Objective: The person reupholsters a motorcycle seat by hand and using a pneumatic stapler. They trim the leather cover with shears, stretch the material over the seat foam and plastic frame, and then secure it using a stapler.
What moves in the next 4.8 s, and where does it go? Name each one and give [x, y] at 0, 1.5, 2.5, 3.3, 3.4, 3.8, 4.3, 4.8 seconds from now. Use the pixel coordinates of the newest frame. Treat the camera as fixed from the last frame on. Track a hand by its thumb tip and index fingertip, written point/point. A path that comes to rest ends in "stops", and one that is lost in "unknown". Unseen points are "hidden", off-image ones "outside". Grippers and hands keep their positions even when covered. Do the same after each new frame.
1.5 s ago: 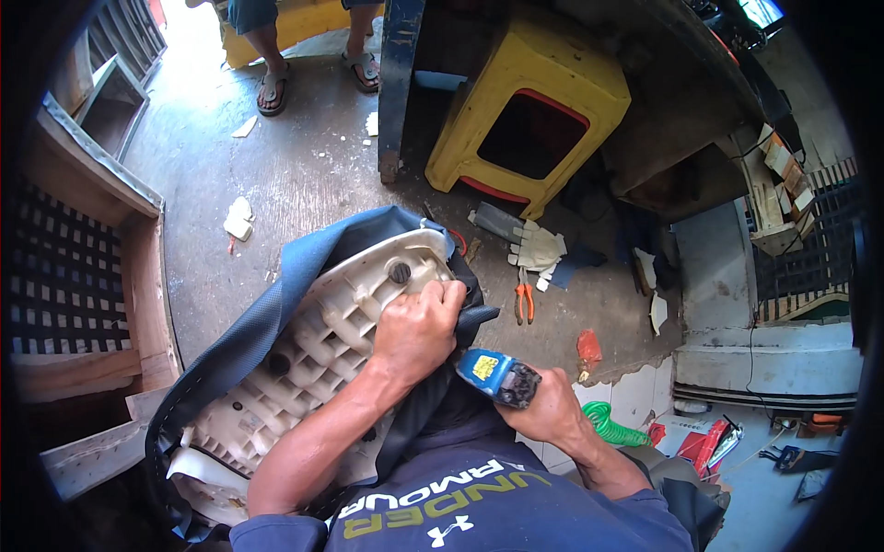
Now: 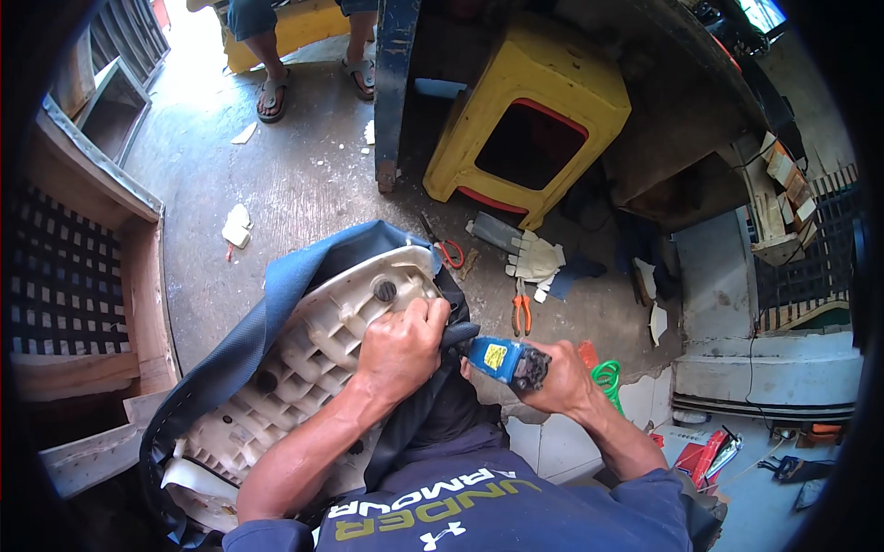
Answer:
motorcycle seat with black leather cover: [301, 386] [320, 379] [319, 382] [319, 377] [318, 373] [318, 372] [322, 375] [335, 369]
blue pneumatic stapler: [506, 363] [575, 295] [531, 348] [534, 350] [523, 353] [546, 353] [550, 306] [538, 373]
left hand: [429, 330]/[433, 318] [452, 348]/[447, 329] [455, 366]/[454, 355] [456, 354]/[453, 337] [456, 352]/[454, 336] [454, 350]/[452, 333] [446, 350]/[447, 327] [432, 360]/[435, 341]
right hand: [510, 383]/[509, 360] [539, 323]/[540, 304] [540, 351]/[522, 325] [545, 357]/[524, 329] [542, 358]/[520, 330] [551, 365]/[535, 330] [530, 340]/[527, 322] [521, 398]/[519, 358]

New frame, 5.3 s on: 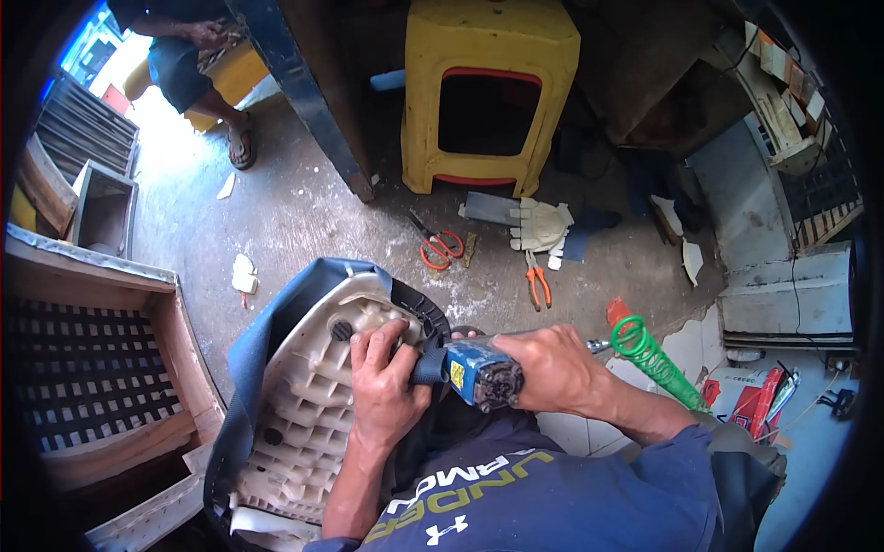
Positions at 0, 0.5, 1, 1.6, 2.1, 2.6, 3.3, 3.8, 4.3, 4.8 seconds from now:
motorcycle seat with black leather cover: [318, 414] [299, 402] [113, 441] [95, 415] [378, 386] [311, 417] [271, 385] [271, 389] [281, 384] [307, 388]
blue pneumatic stapler: [481, 373] [511, 306] [535, 336] stops
left hand: [417, 373]/[411, 360] [365, 323]/[357, 315] unknown
right hand: [501, 384]/[499, 356] [519, 331]/[524, 306] [436, 303]/[436, 273] [371, 153]/[322, 175] [637, 316]/[625, 301] [363, 409]/[297, 312] [148, 288]/[197, 272] [157, 294]/[190, 282] [171, 288]/[193, 285] [203, 289]/[224, 290]

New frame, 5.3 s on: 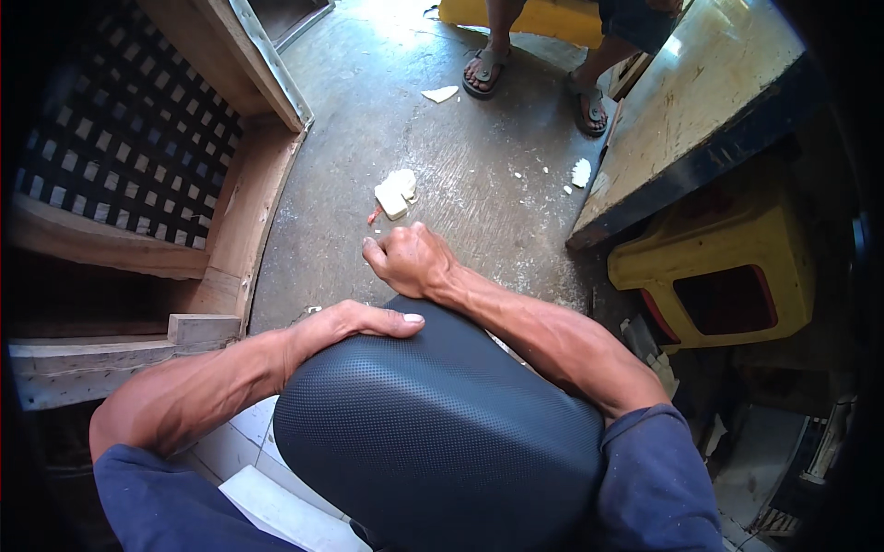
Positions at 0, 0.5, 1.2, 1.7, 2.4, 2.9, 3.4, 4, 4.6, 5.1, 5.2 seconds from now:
motorcycle seat with black leather cover: [442, 431] [446, 444] [452, 467] [448, 502] [438, 504] [313, 422] [422, 367] [511, 317] [516, 338] stops
blue pneumatic stapler: hidden hidden hidden hidden hidden hidden [592, 471] [592, 471] [575, 438] [613, 508] [605, 512]
left hand: [415, 316]/[418, 349] [424, 343]/[425, 370] [441, 385]/[443, 406] [436, 449]/[444, 448] [382, 483]/[400, 475] [293, 494]/[311, 477] [507, 517]/[504, 492] [545, 417]/[558, 393] [562, 428]/[573, 412] [560, 436]/[570, 423] [560, 438]/[572, 423]
right hand: [367, 243]/[387, 260] [357, 282]/[381, 301] [326, 367]/[334, 356] [295, 358]/[336, 370] [710, 421]/[712, 418] [652, 359]/[626, 316] [514, 386]/[463, 370] [595, 418]/[604, 396] [571, 460]/[591, 443] [600, 533]/[617, 501] [601, 530]/[618, 504]

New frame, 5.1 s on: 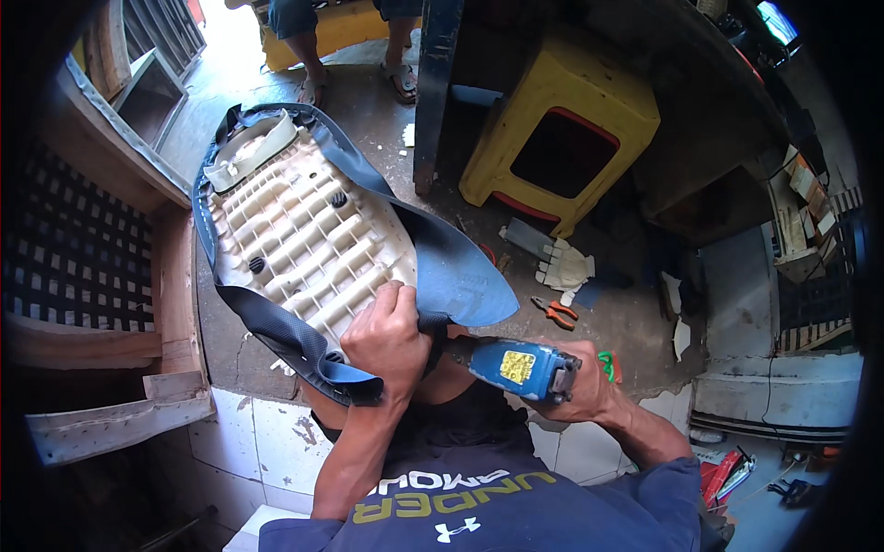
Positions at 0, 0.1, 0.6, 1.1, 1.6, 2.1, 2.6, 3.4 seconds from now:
motorcycle seat with black leather cover: [320, 248] [320, 250] [314, 247] [311, 244] [311, 245] [308, 242] [304, 246] [299, 250]
blue pneumatic stapler: [522, 368] [507, 372] [497, 324] [479, 322] [478, 313] [487, 281] [467, 295] [473, 255]
left hand: [412, 315]/[410, 299] [413, 317]/[412, 298] [405, 311]/[401, 298] [422, 303]/[404, 301] [420, 308]/[404, 306] [423, 325]/[411, 306] [416, 323]/[403, 318] [398, 309]/[377, 313]
right hand: [525, 399]/[513, 356] [516, 392]/[507, 354] [507, 358]/[502, 338] [504, 346]/[509, 333] [504, 338]/[523, 331] [512, 313]/[526, 303] [499, 324]/[517, 311] [439, 311]/[479, 237]

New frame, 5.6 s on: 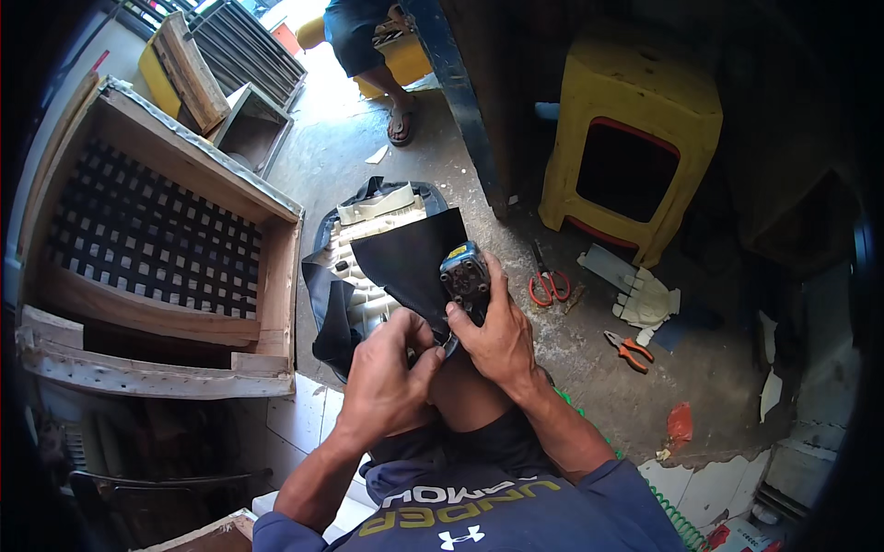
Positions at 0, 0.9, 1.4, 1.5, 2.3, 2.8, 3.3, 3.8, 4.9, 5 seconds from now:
motorcycle seat with black leather cover: [387, 276] [391, 291] [342, 293] [337, 297] [333, 302] stops
blue pneumatic stapler: [466, 277] [514, 284] [577, 346] [583, 377] [491, 426] [548, 432] [508, 426] [536, 426] [498, 391] [505, 389]
left hand: [435, 355]/[421, 342] [481, 407]/[479, 394] [468, 395]/[465, 382] [466, 390]/[461, 377] [443, 382]/[446, 372] [465, 379]/[454, 364] [449, 376]/[448, 369] [451, 369]/[445, 357] stops
right hand: [453, 308]/[491, 251] [497, 325]/[520, 247] [540, 372]/[548, 352] [545, 405]/[560, 379] [488, 443]/[496, 401] [529, 453]/[531, 406] [507, 440]/[510, 395] [522, 447]/[521, 404] [509, 412]/[511, 377] [509, 411]/[510, 377]

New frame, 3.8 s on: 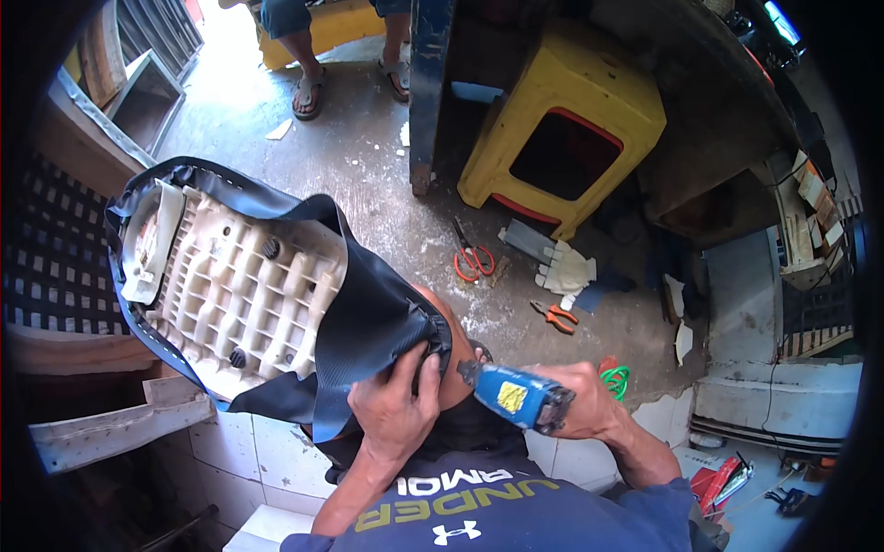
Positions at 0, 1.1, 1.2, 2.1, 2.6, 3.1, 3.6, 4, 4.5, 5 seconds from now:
motorcycle seat with black leather cover: [274, 297] [270, 296] [268, 294] [268, 300] [266, 300] [285, 287] [281, 297] [303, 317] [295, 329] [281, 295]
blue pneumatic stapler: [519, 397] [479, 372] [485, 368] [491, 392] [545, 342] [511, 393] [511, 393] [511, 393] [511, 393] hidden
left hand: [432, 359]/[425, 347] [433, 352]/[425, 346] [430, 351]/[423, 345] [421, 357]/[418, 343] [421, 365]/[420, 348] [440, 450]/[433, 445] [440, 498]/[459, 474] [488, 435]/[522, 417] [486, 479]/[468, 477] [409, 476]/[408, 455]
right hand: [521, 420]/[513, 379] [504, 390]/[501, 355] [503, 389]/[498, 355] [501, 415]/[496, 381] [545, 366]/[538, 345] [508, 353]/[524, 329] [402, 323]/[351, 232] [377, 300]/[335, 228] [360, 292]/[327, 259] [382, 293]/[367, 267]

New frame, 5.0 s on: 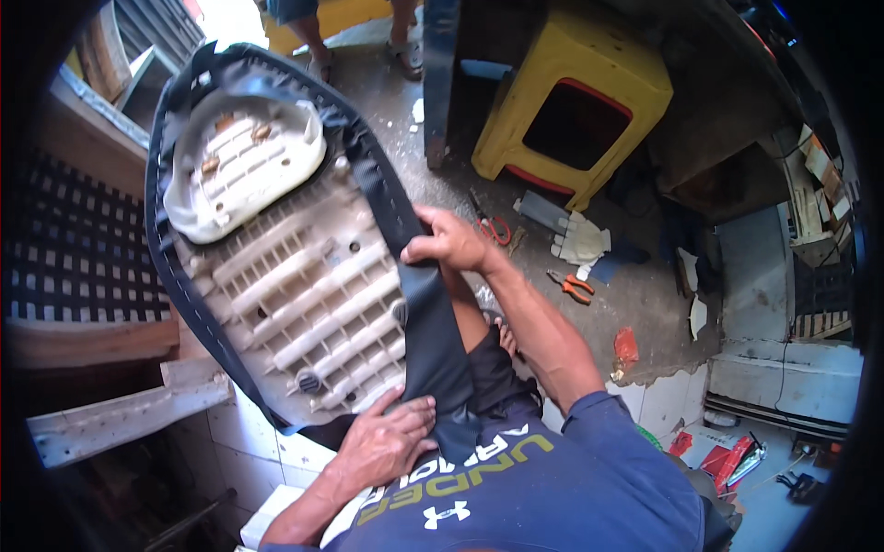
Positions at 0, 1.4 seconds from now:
right hand: [405, 257]/[389, 233] [511, 396]/[484, 363]

